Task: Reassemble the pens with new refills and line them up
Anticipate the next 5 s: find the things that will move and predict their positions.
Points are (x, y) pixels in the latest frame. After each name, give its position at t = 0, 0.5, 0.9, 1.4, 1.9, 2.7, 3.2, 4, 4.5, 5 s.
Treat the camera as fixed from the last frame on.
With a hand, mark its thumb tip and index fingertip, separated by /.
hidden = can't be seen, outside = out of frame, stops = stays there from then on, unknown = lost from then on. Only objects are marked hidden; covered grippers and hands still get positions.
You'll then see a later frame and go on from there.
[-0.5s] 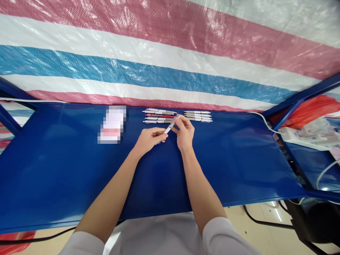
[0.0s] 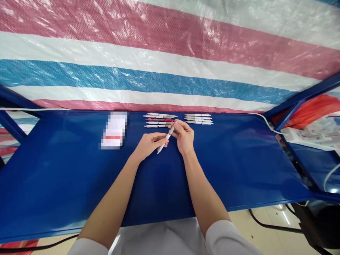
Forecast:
white pen barrel: (164, 143) (163, 144) (161, 143) (161, 145) (162, 137) (160, 142) (159, 149) (158, 146) (153, 139) (153, 140)
grey pen grip section: (173, 128) (172, 130) (171, 129) (170, 129) (172, 129) (170, 129) (173, 128) (181, 114) (171, 127) (169, 127)
black ink refill: hidden hidden hidden hidden hidden hidden (168, 137) (167, 131) (155, 122) (157, 124)
left hand: (169, 140)/(169, 137) (169, 140)/(169, 138) (166, 138)/(168, 137) (168, 138)/(169, 142) (167, 138)/(166, 134) (168, 139)/(167, 135) (168, 140)/(169, 139) (163, 139)/(166, 139) (155, 129)/(157, 127) (157, 132)/(157, 129)
right hand: (175, 123)/(175, 121) (173, 125)/(175, 122) (172, 125)/(174, 122) (173, 125)/(173, 122) (173, 124)/(175, 122) (173, 125)/(175, 122) (176, 124)/(177, 120) (184, 110)/(186, 105) (172, 130)/(167, 128) (171, 128)/(165, 130)

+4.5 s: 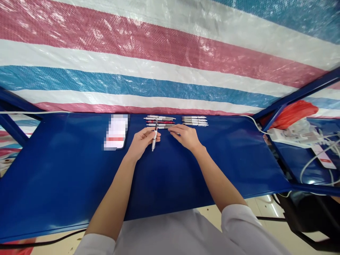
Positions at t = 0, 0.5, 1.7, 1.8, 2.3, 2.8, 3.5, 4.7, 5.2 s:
white pen barrel: (155, 140) (155, 142) (159, 150) (160, 150) (164, 149) (162, 145) (154, 137) (160, 138) (160, 140)
black ink refill: (157, 125) (158, 126) (167, 137) (169, 139) (171, 140) (175, 133) (172, 141) stops
left hand: (157, 132)/(158, 129) (159, 134)/(158, 131) (166, 143)/(167, 140) (168, 145)/(168, 141) (170, 146)/(168, 143) (167, 145)/(166, 141) (157, 136)/(153, 129) (164, 140)/(162, 137) (164, 141)/(164, 139)
right hand: (172, 132)/(167, 130) (170, 130)/(165, 131) (174, 134)/(173, 129) (174, 135)/(173, 130) (172, 139)/(174, 135) (186, 125)/(185, 121) (178, 131)/(177, 128) stops

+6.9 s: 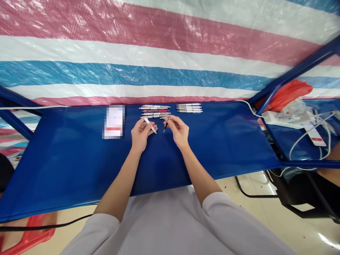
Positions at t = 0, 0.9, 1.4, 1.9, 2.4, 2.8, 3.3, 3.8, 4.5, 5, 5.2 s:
white pen barrel: (150, 125) (147, 126) (155, 128) (157, 129) (156, 132) (154, 132) (146, 131) stops
black ink refill: (166, 125) (165, 127) (167, 115) (164, 117) (160, 121) (158, 121) (150, 118) stops
left hand: (153, 124)/(148, 117) (149, 126)/(146, 118) (158, 129)/(159, 124) (160, 130)/(162, 128) (159, 131)/(161, 127) (157, 130)/(157, 127) (150, 129)/(151, 126) stops
right hand: (168, 121)/(167, 117) (171, 119)/(171, 116) (175, 105)/(176, 101) (170, 108)/(171, 106) (161, 116)/(162, 115) (159, 115)/(160, 114) (160, 117)/(159, 113) (165, 118)/(162, 118) (165, 120)/(163, 123) (162, 119)/(159, 118) (163, 117)/(162, 115)

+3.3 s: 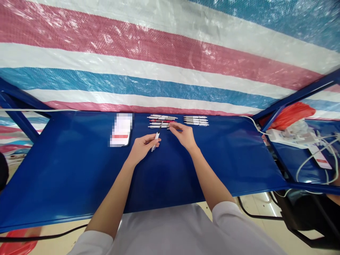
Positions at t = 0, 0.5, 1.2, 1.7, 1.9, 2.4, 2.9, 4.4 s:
white pen barrel: (155, 141) (155, 141) (158, 143) (157, 143) (156, 142) (157, 142) (160, 143) (164, 144)
grey pen grip section: (169, 129) (170, 130) (171, 133) (171, 129) (174, 133) (174, 136) (181, 127) (173, 131)
black ink refill: (159, 129) (159, 128) (162, 129) (162, 129) (160, 128) (161, 129) (170, 134) hidden
left hand: (159, 139)/(159, 136) (159, 139)/(159, 135) (163, 142)/(161, 137) (162, 142)/(160, 137) (161, 141)/(159, 136) (162, 141)/(161, 137) (164, 145)/(165, 141) (170, 144)/(168, 143)
right hand: (170, 128)/(168, 124) (174, 129)/(169, 128) (173, 131)/(171, 134) (171, 130)/(168, 128) (173, 129)/(172, 127) (177, 131)/(177, 130) (187, 122)/(187, 120) (176, 128)/(177, 127)

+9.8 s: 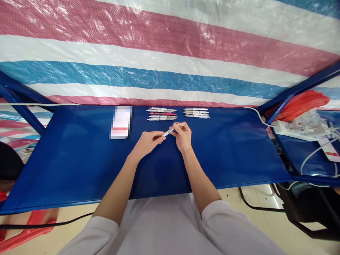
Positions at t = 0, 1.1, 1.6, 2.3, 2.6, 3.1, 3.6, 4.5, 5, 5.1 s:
white pen barrel: (164, 135) (162, 142) (166, 136) (166, 128) (169, 130) (181, 126) (187, 129) stops
grey pen grip section: (173, 128) (174, 129) (174, 128) (145, 125) (147, 125) (168, 131) (175, 134) (173, 129) stops
left hand: (166, 137)/(166, 137) (167, 139)/(169, 143) (167, 137)/(168, 137) (164, 127)/(161, 127) (158, 126)/(159, 127) (161, 134)/(163, 131) (165, 137)/(164, 127) unknown
right hand: (174, 124)/(177, 127) (176, 126)/(176, 123) (175, 124)/(177, 123) (170, 132)/(171, 128) (172, 132)/(173, 129) (191, 121)/(188, 121) (199, 123)/(193, 125) (199, 127)/(195, 132) stops

